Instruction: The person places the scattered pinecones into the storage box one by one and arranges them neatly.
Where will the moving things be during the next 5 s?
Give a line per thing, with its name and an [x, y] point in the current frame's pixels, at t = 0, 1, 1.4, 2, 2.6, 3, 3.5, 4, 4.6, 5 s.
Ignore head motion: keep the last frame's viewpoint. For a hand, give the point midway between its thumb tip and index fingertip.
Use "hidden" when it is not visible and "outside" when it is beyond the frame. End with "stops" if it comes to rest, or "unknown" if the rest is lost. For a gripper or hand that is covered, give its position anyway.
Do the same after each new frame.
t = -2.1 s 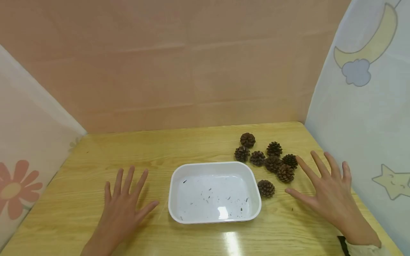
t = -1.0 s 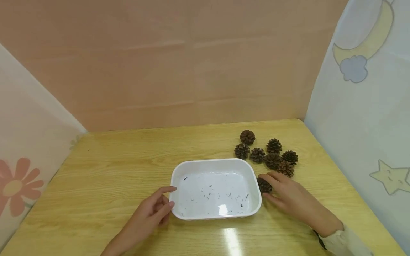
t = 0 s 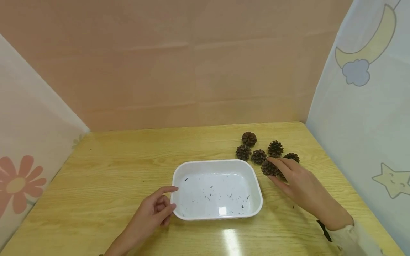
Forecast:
brown pinecone: [270, 169] [237, 170] [234, 175] [233, 178] stops
right hand: [274, 168] [239, 173] [236, 177] [234, 180] [234, 181] [240, 179] [262, 174] [280, 171] [290, 168] [288, 172]

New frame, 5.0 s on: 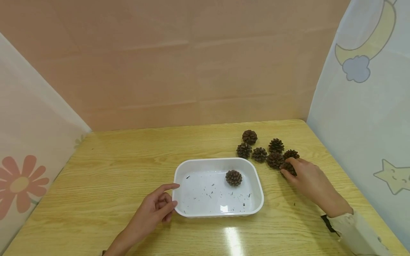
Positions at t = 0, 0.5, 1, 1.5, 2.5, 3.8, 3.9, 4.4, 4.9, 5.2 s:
brown pinecone: [288, 169] [289, 168] [285, 164] [275, 165] [244, 184] [241, 194] stops
right hand: [289, 169] [289, 169] [285, 164] [276, 166] [244, 189] [240, 198] [240, 198] [246, 191] [258, 176] [268, 165]

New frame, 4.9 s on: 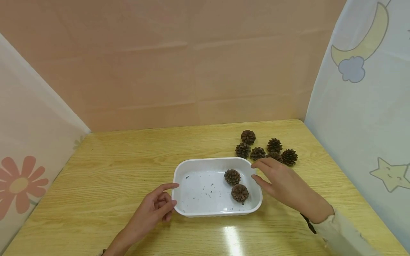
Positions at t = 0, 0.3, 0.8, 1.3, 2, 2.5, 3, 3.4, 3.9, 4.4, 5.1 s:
brown pinecone: [274, 156] [274, 156] [273, 159] [273, 160] [271, 160] [269, 158] [264, 157] [257, 155] [248, 157] [239, 159] [226, 163]
right hand: [257, 175] [266, 164] [274, 160] [277, 162] [275, 161] [274, 159] [268, 158] [264, 159] [255, 160] [245, 162] [232, 168]

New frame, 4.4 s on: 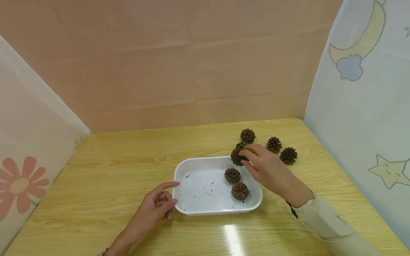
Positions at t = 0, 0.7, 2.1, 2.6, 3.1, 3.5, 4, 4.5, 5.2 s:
brown pinecone: [239, 157] [226, 162] [217, 177] [216, 180] [213, 177] stops
right hand: [245, 160] [232, 166] [221, 179] [224, 179] [235, 175] [249, 168] [269, 159] [286, 153] [293, 155]

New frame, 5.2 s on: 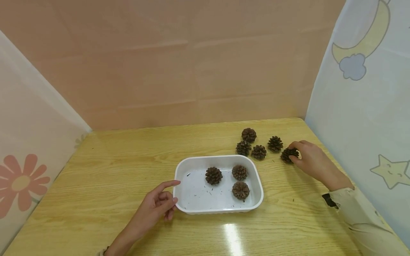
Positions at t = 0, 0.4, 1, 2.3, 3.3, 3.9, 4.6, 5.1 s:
brown pinecone: [290, 155] [290, 155] [290, 156] [282, 151] [259, 155] [242, 164] [230, 175] [224, 182]
right hand: [294, 154] [294, 155] [296, 155] [288, 150] [266, 158] [246, 167] [235, 178] [228, 185]

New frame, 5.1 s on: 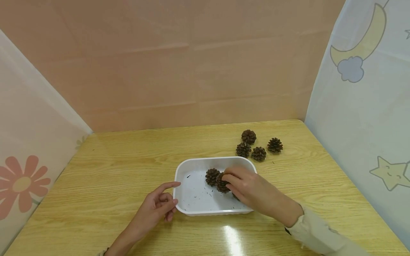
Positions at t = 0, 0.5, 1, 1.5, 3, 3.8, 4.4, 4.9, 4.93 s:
right hand: [228, 187] [226, 190] [227, 193] [231, 188] [260, 155] [265, 153] stops

